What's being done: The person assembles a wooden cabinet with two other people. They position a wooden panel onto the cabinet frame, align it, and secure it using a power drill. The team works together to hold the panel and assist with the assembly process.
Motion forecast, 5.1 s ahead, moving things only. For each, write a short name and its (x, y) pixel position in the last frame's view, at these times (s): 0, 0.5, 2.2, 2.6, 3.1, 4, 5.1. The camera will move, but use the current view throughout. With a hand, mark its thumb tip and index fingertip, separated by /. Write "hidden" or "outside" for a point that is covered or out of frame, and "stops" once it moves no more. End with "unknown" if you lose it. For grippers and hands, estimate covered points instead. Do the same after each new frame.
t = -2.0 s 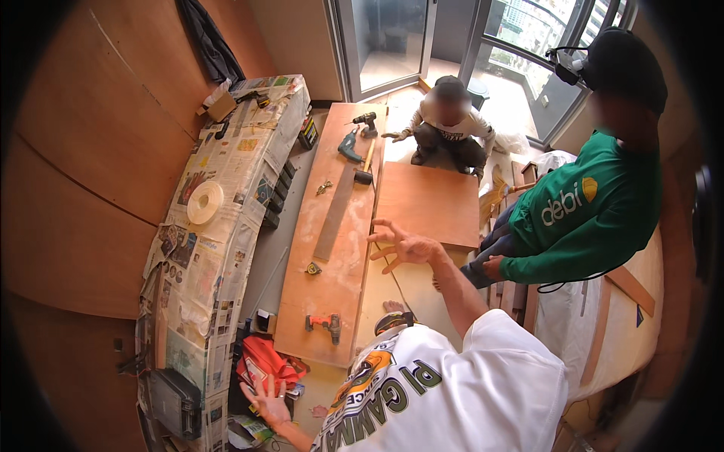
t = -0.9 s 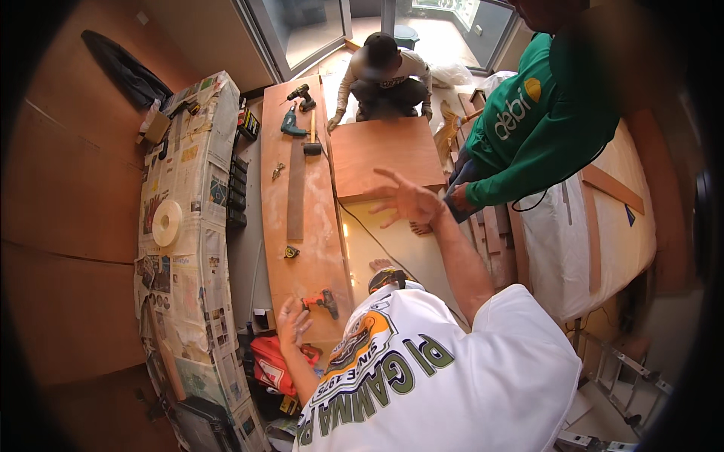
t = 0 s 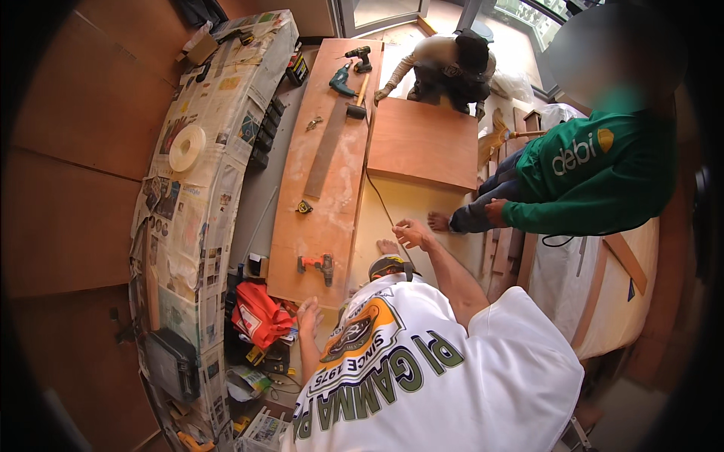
left hand: (315, 300)/(313, 299) (330, 323)/(334, 327) (329, 310)/(330, 309) stops
right hand: (393, 229)/(396, 230) (418, 264)/(423, 265) (409, 256)/(412, 257) (404, 255)/(407, 256) stops

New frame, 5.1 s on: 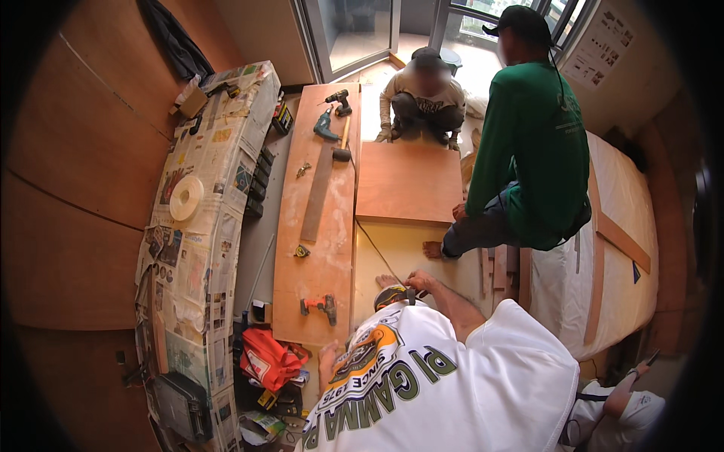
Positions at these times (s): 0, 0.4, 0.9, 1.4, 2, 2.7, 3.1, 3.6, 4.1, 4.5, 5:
hinged wooden cabinet door: (408, 181) (408, 181) (408, 181) (408, 181) (408, 181) (408, 181) (402, 178) (402, 178) (402, 180) (402, 178) (400, 166)
left hand: (334, 342)/(335, 343) (334, 343)/(337, 345) (334, 336)/(334, 338) (341, 300)/(339, 302) (386, 183)/(379, 181) (386, 172)/(385, 179) (384, 164)/(384, 171) (389, 175)/(387, 181) (388, 183)/(386, 186) (390, 179)/(385, 182) (394, 168)/(394, 179)
right hand: (399, 284)/(403, 284) (400, 285)/(403, 286) (407, 281)/(412, 282) (437, 277)/(440, 280) (411, 196)/(412, 202) (381, 167)/(385, 167) (374, 159)/(377, 156) (378, 159)/(381, 153) (377, 160)/(381, 153) (380, 157)/(383, 149) (384, 150)/(388, 142)

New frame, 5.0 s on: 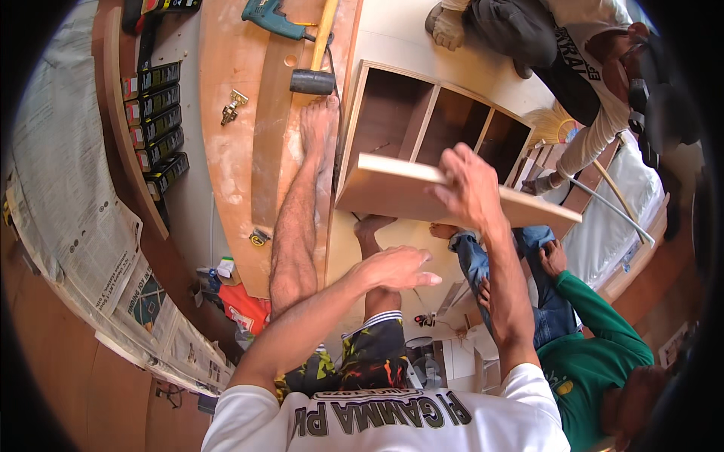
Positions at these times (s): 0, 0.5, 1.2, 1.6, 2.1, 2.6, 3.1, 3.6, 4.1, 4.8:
hinged wooden cabinet door: (447, 199) (431, 253) (430, 265) (427, 262) (426, 265) (417, 263) stops
black and yellow cordless drill: hidden hidden hidden outside (411, 149) (388, 159) stops
left hand: (434, 281)/(424, 258) (361, 295)/(361, 284) (381, 323)/(351, 300) (367, 321)/(340, 298) (361, 317)/(337, 298) stops
right hand: (434, 190)/(450, 173) (412, 327)/(414, 296) outside outside (405, 158)/(414, 161) (387, 165)/(394, 169) (383, 164)/(389, 168) (384, 171)/(388, 172) stops

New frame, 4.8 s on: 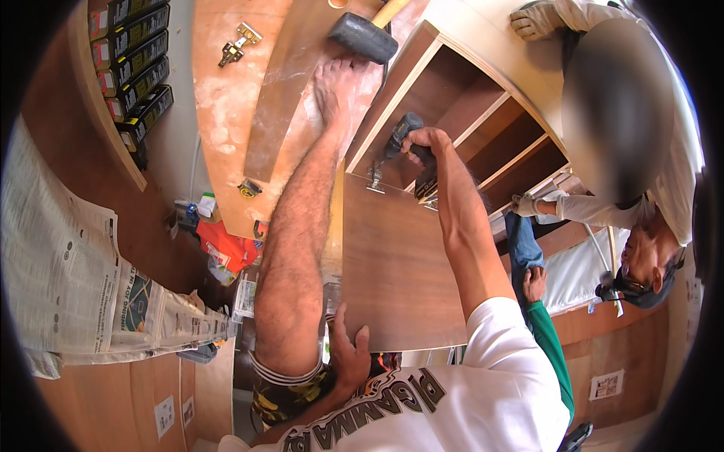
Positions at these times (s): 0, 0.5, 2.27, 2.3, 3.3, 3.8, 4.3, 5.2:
hinged wooden cabinet door: (415, 263) (417, 262) (428, 274) (428, 275) (425, 274) (426, 274) (432, 276) (427, 272)
black and yellow cordless drill: (412, 137) (407, 135) (467, 171) (467, 171) (459, 162) (459, 161) (517, 197) (506, 188)
left hand: (367, 331)/(345, 306) (368, 332)/(346, 307) (352, 329)/(334, 308) (352, 329)/(334, 308) (354, 329)/(335, 308) (355, 330)/(336, 309) (349, 327)/(332, 309) (346, 329)/(329, 311)
right hand: (401, 151)/(405, 152) (399, 151)/(402, 150) (461, 180)/(464, 181) (461, 180)/(464, 181) (455, 175)/(458, 173) (456, 173)/(459, 173) (511, 206)/(513, 208) (499, 196)/(501, 199)

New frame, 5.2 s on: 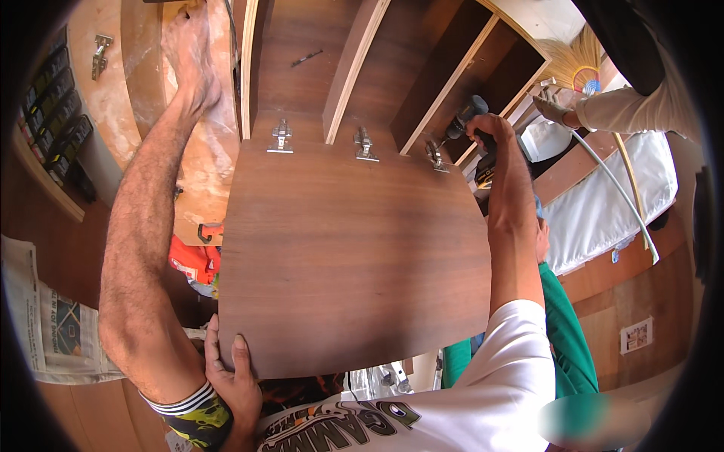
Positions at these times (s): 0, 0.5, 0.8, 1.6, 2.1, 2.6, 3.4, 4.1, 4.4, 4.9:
black and yellow cordless drill: (474, 122) (471, 118) (468, 117) (459, 150) (299, 245) (275, 242) (347, 170) (327, 108) (314, 98) (313, 97)
right hand: (467, 133)/(471, 136) (465, 131)/(470, 135) (465, 129)/(471, 133) (462, 164)/(468, 172) (316, 266)/(321, 238) (288, 264)/(295, 236) (354, 193)/(361, 166) (333, 133)/(339, 141) (325, 122)/(328, 127) (320, 121)/(324, 126)

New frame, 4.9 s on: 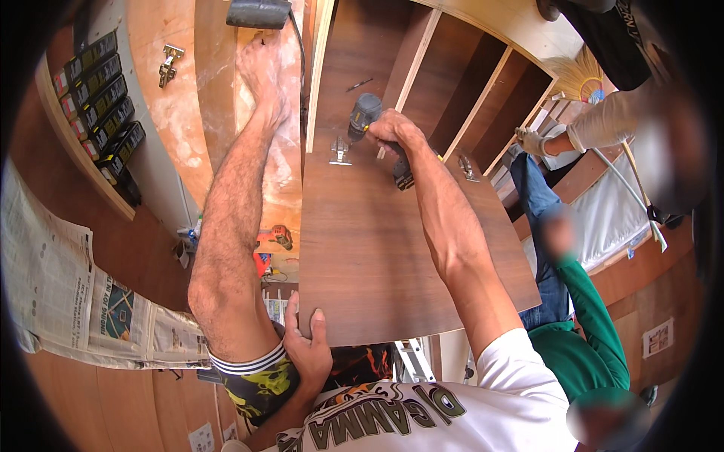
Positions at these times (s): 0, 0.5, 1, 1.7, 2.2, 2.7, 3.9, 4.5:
hinged wooden cabinet door: (412, 244) (411, 244) (411, 243) (408, 238) (408, 236) (409, 237) (412, 238) (489, 248)
black and yellow cordless drill: (370, 119) (366, 116) (365, 114) (360, 103) (362, 105) (362, 105) (361, 104) (600, 236)
left hand: (318, 315)/(295, 295) (319, 316)/(297, 295) (318, 316)/(296, 296) (320, 320)/(301, 299) (320, 320)/(301, 299) (320, 320)/(300, 298) (321, 319)/(299, 296) (322, 223)/(318, 222)
right hand: (376, 138)/(380, 143) (371, 135)/(375, 138) (367, 132)/(373, 136) (357, 114)/(364, 116) (369, 124)/(370, 120) (369, 126)/(372, 124) (364, 125)/(367, 126) (583, 282)/(613, 253)

